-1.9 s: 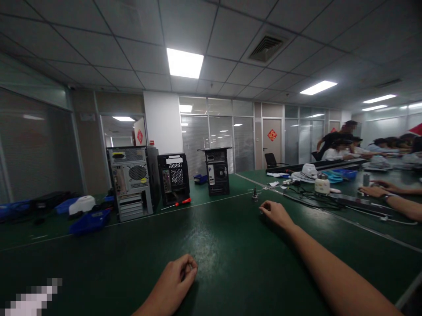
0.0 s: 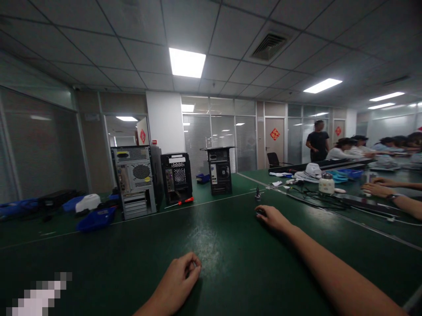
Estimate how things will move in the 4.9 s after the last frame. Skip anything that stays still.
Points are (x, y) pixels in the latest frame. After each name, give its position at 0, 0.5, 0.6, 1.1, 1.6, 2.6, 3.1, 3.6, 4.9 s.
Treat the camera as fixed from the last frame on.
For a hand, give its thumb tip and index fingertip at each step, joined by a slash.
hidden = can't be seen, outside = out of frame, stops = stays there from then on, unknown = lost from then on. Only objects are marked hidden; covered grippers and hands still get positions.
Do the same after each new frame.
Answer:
small dark metal part: (261, 213) (219, 249) (205, 261) hidden hidden hidden (274, 215) stops
right hand: (259, 216)/(255, 210) (205, 276)/(193, 256) (206, 276)/(195, 249) (213, 256)/(201, 243) (204, 277)/(201, 266) (270, 201)/(269, 203) (272, 205)/(271, 205) (274, 207)/(272, 207) (269, 215)/(266, 210)

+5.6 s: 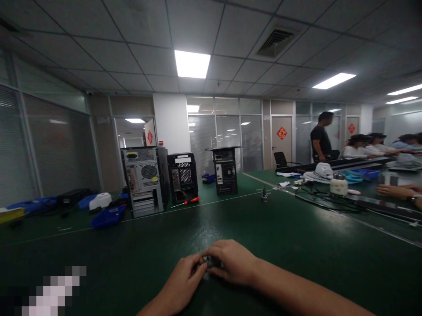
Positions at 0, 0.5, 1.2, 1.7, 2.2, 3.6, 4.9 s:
small dark metal part: (212, 262) (219, 249) hidden hidden (282, 216) (282, 216) (265, 212)
right hand: (212, 275)/(203, 260) (221, 255)/(210, 240) (215, 256)/(213, 253) (274, 208)/(271, 210) (283, 198)/(282, 196) (280, 209)/(282, 211) (262, 213)/(257, 207)

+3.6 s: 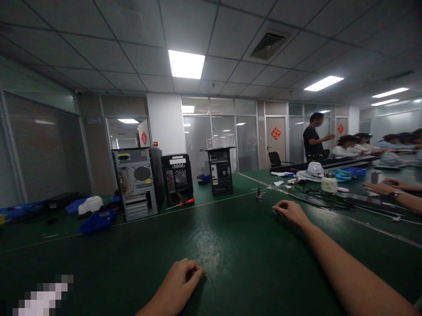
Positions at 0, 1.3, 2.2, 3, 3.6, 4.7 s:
small dark metal part: (276, 215) (259, 211) (208, 259) hidden hidden (277, 214)
right hand: (274, 208)/(276, 210) (257, 213)/(252, 207) (210, 267)/(197, 254) (215, 248)/(214, 249) (273, 206)/(272, 209) (275, 207)/(276, 206)

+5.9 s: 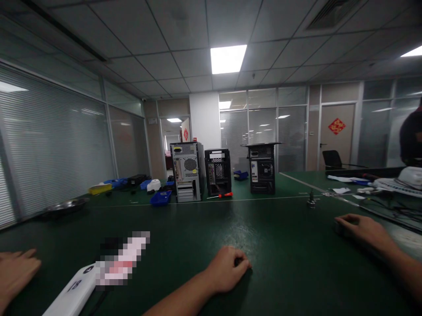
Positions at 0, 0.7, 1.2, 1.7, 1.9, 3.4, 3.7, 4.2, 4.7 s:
small dark metal part: (341, 228) (341, 228) (305, 240) (252, 257) hidden hidden (337, 226) stops
left hand: (248, 263)/(252, 271) (248, 265)/(251, 271) (248, 260)/(250, 263) (247, 255)/(248, 265) (247, 262)/(247, 262) (251, 263)/(251, 268) stops
right hand: (340, 218)/(342, 222) (334, 224)/(333, 222) (290, 226)/(281, 216) (257, 268)/(240, 250) (266, 254)/(249, 235) unknown

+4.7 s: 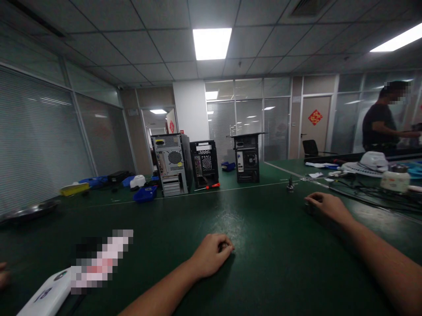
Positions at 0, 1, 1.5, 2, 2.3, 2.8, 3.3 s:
small dark metal part: (309, 206) (309, 206) (309, 206) (285, 209) (265, 211) (230, 241) hidden
left hand: (232, 248)/(234, 253) (231, 251)/(233, 254) (231, 252)/(232, 254) (230, 249)/(232, 250) (231, 243)/(231, 247) (229, 239)/(230, 253) (233, 248)/(233, 252)

